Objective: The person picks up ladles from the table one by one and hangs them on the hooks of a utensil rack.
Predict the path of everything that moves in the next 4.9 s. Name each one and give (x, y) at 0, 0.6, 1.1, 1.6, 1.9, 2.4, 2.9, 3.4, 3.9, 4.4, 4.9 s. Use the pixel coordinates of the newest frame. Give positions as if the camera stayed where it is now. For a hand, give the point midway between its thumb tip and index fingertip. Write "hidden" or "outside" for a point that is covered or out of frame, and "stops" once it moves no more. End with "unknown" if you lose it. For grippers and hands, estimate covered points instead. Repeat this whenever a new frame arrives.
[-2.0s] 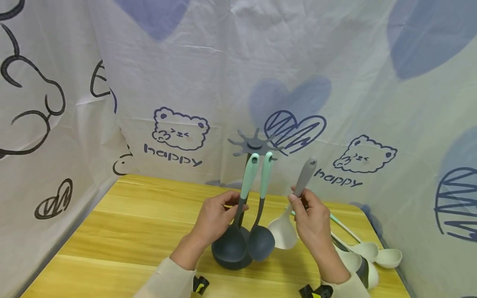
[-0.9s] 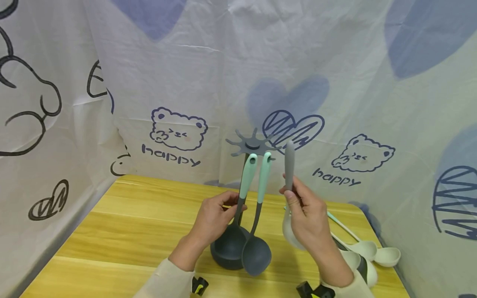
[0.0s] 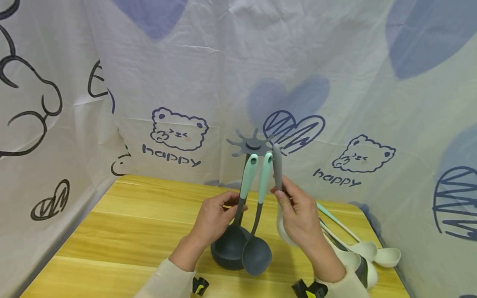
white ladle with gray handle: (279, 194) (271, 194) (270, 192) (269, 191) (263, 199) (263, 199) (256, 203) (260, 195) (260, 204) (257, 205) (254, 201)
dark ladle with mint handle: (259, 211) (259, 211) (259, 211) (259, 211) (259, 211) (259, 211) (260, 211) (252, 214) (242, 217) (240, 217) (236, 212)
left hand: (244, 201) (244, 201) (244, 201) (244, 201) (245, 202) (245, 202) (244, 202) (243, 202) (246, 204) (244, 205) (234, 196)
right hand: (271, 183) (262, 183) (260, 186) (259, 187) (264, 191) (270, 200) (271, 204) (272, 204) (274, 206) (274, 207) (271, 208)

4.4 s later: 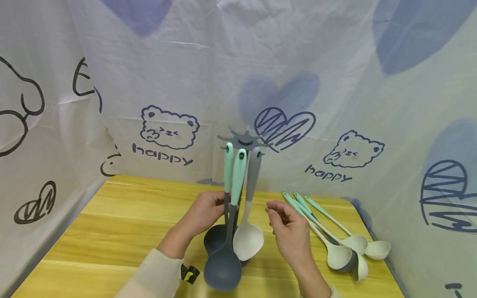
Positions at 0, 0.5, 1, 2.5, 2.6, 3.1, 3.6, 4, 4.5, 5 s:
white ladle with mint handle: (315, 230) (315, 230) (315, 230) (306, 216) (305, 216) (306, 217) (303, 217) (304, 215) (297, 213) (285, 202)
left hand: (236, 203) (226, 194) (238, 200) stops
right hand: (265, 204) (263, 205) (267, 206) (302, 214) (302, 215) (304, 214) (302, 214) (300, 211) (288, 204) (279, 192)

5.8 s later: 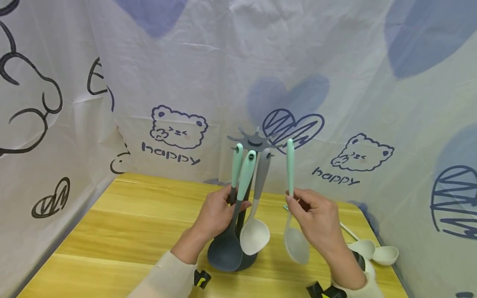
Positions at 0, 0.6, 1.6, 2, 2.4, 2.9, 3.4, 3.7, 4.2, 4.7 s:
white ladle with mint handle: (291, 201) (291, 200) (280, 197) (274, 193) (270, 190) stops
right hand: (282, 194) (282, 194) (272, 192) (267, 189) (263, 186) (262, 188) (261, 187) (267, 185) (277, 189) (277, 193)

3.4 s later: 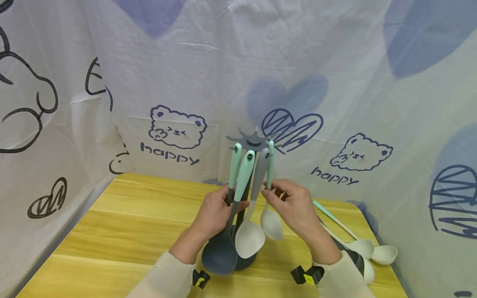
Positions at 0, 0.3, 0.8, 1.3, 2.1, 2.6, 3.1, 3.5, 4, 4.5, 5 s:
white ladle with mint handle: (268, 191) (269, 191) (269, 191) (269, 191) (269, 191) (269, 191) (269, 191) (270, 192) (272, 201) (264, 197) (264, 197)
left hand: (243, 200) (242, 200) (243, 199) (243, 199) (243, 200) (243, 199) (243, 199) (241, 201) (245, 201) (229, 186) (221, 189)
right hand: (260, 187) (266, 185) (276, 189) (276, 193) (274, 195) (273, 196) (275, 197) (277, 198) (281, 200) stops

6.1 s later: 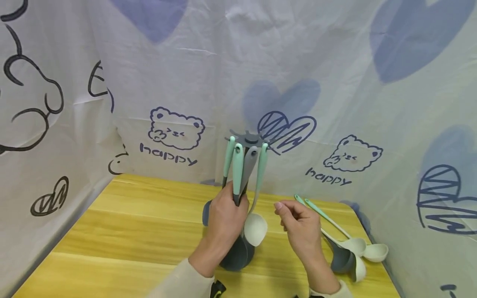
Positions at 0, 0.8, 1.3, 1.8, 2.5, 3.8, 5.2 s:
white ladle with gray handle: (245, 184) (241, 181) (236, 180) (229, 184) (229, 188) stops
white ladle with mint handle: (257, 194) (254, 192) (249, 194) (243, 196) (243, 200) stops
dark ladle with mint handle: (237, 200) (232, 194) (228, 187) (222, 185) (218, 188) stops
left hand: (240, 190) (242, 186) (242, 187) (238, 187) (232, 195) (221, 176) (221, 178)
right hand: (272, 202) (273, 204) (275, 205) (273, 205) (269, 206) (282, 208) (317, 222)

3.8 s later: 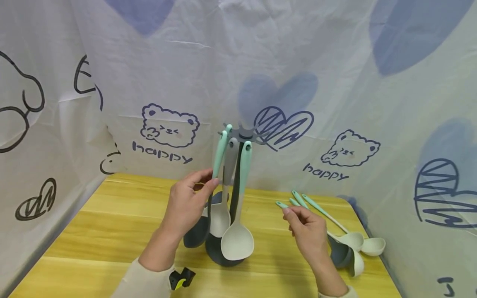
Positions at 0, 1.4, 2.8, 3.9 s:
white ladle with mint handle: (327, 232) (319, 222) (319, 212) (287, 199)
right hand: (281, 207) (314, 218) (309, 211) (279, 197)

